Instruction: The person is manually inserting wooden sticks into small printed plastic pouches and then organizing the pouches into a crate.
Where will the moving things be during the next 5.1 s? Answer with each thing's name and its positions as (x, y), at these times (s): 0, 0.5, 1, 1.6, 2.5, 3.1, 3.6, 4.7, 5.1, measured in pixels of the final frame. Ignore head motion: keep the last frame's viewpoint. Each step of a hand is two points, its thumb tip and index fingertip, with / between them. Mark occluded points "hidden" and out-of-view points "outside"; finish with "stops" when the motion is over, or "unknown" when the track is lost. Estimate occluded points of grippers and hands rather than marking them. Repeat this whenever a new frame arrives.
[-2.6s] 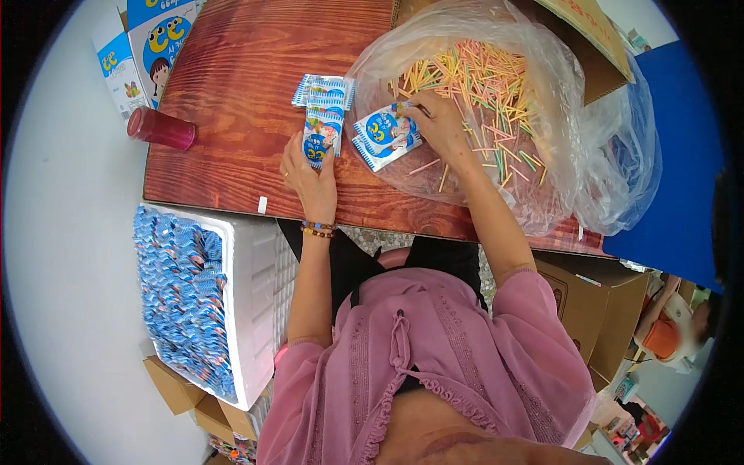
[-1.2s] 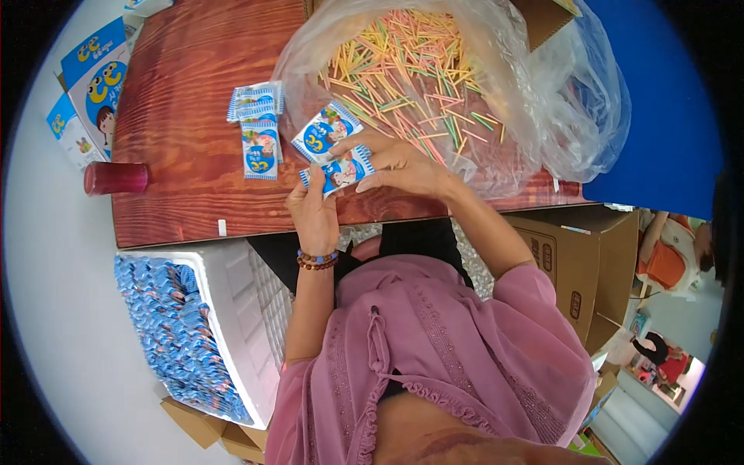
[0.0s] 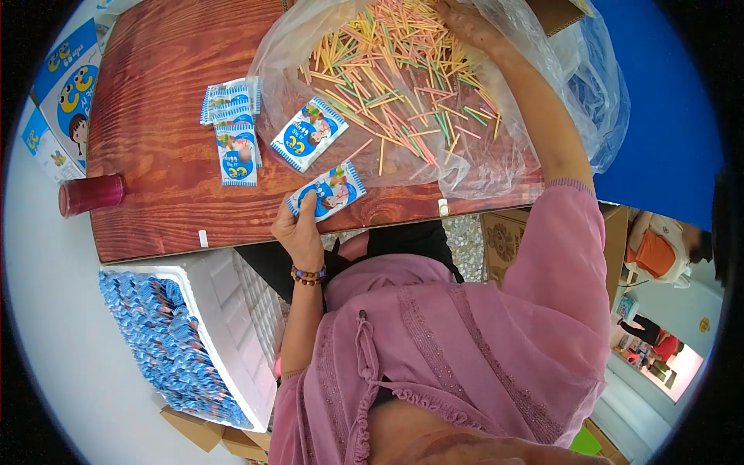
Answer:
blue and white printed pouch: (325, 193) (327, 191) (326, 190) (325, 189) (318, 167) (315, 167) (281, 161) (241, 163) (242, 160)
bunch of yellow sticks: hidden hidden hidden (405, 80) (411, 90) (358, 140) hidden hidden hidden
right hand: (442, 10)/(438, 1) (457, 26)/(446, 6) (438, 20)/(430, 4) (397, 85)/(391, 73) (416, 76)/(400, 68) (355, 137)/(341, 129) (303, 179)/(296, 139) (313, 121)/(317, 96) (318, 107)/(323, 104)

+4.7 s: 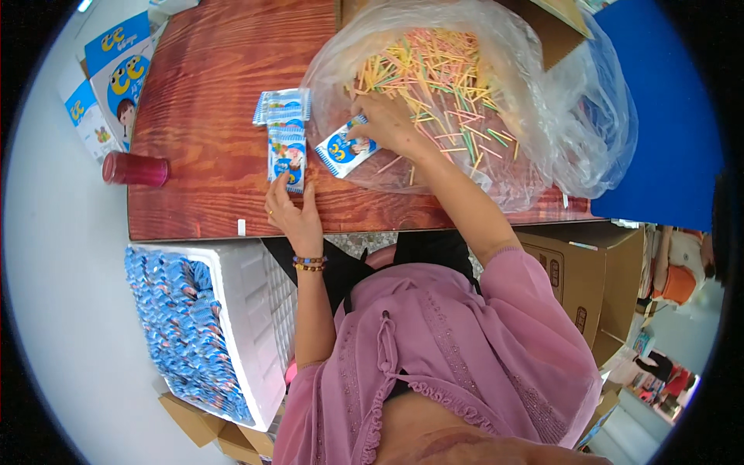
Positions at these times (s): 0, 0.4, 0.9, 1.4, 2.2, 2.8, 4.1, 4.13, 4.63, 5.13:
blue and white printed pouch: (346, 146) (357, 142) (350, 140) (345, 135) (348, 151) (348, 170) (353, 173) stops
left hand: (311, 186)/(286, 173) (308, 183)/(285, 171) (345, 142)/(330, 137) (335, 137)/(328, 134) (331, 151)/(336, 150) (324, 169)/(333, 163) stops
right hand: (354, 134)/(359, 113) (360, 121)/(364, 120) (365, 123)/(363, 125) (368, 119)/(362, 115) (367, 145)/(365, 146) (498, 78)/(492, 85) (511, 76)/(506, 68) (509, 76)/(505, 68) (502, 78)/(501, 73) (503, 77)/(496, 67)

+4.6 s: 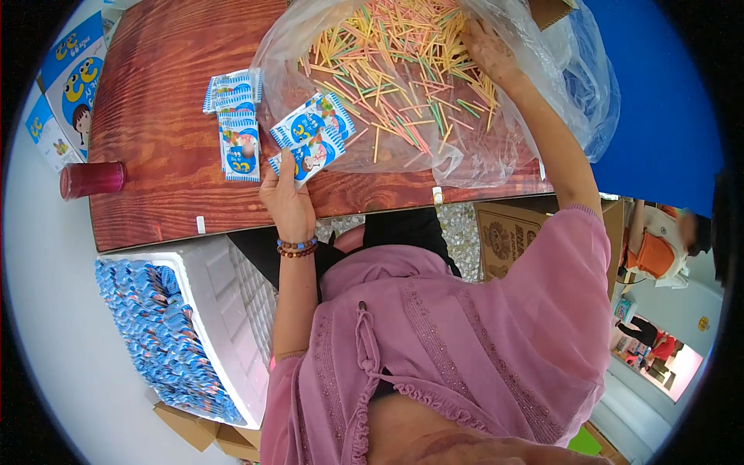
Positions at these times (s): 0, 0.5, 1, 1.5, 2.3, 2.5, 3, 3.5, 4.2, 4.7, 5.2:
blue and white printed pouch: (307, 157) (307, 157) (303, 157) (305, 159) (330, 133) (322, 134) (314, 138) (268, 142) (243, 144) (237, 164) (242, 155)
bunch of yellow sticks: hidden hidden (452, 19) (409, 78) (403, 88) (381, 96) (357, 107) hidden hidden hidden hidden
left hand: (284, 156)/(292, 148) (284, 156)/(292, 149) (280, 157)/(287, 150) (281, 158)/(289, 150) (305, 135)/(315, 130) (298, 138)/(308, 130) (284, 142)/(295, 133) (250, 152)/(260, 126) (232, 155)/(234, 136) (231, 175)/(229, 155) (259, 177)/(237, 170)
right hand: (472, 46)/(471, 41) (474, 45)/(466, 36) (444, 27)/(433, 27) (401, 79)/(395, 68) (413, 76)/(392, 65) (394, 85)/(373, 71) (353, 105)/(337, 98) (272, 123)/(246, 109) (274, 113)/(261, 102) (249, 156)/(248, 151) (280, 121)/(286, 112)

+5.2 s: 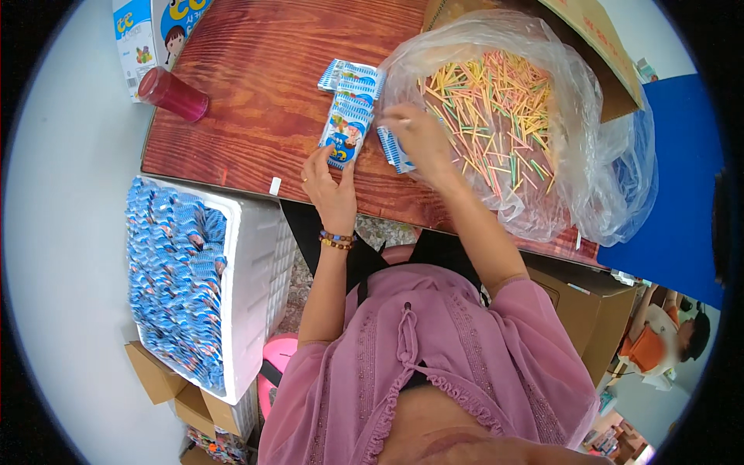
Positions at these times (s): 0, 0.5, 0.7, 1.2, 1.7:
blue and white printed pouch: (400, 146) (400, 146) (424, 139) (416, 151) (412, 162)
left hand: (350, 164)/(332, 150) (400, 143)/(387, 127) (397, 139)/(390, 127) (400, 141)/(398, 137) (394, 153)/(395, 150)
right hand: (390, 123)/(394, 118) (447, 123)/(449, 114) (434, 125)/(436, 117) (428, 144)/(425, 142) (421, 156)/(418, 154)

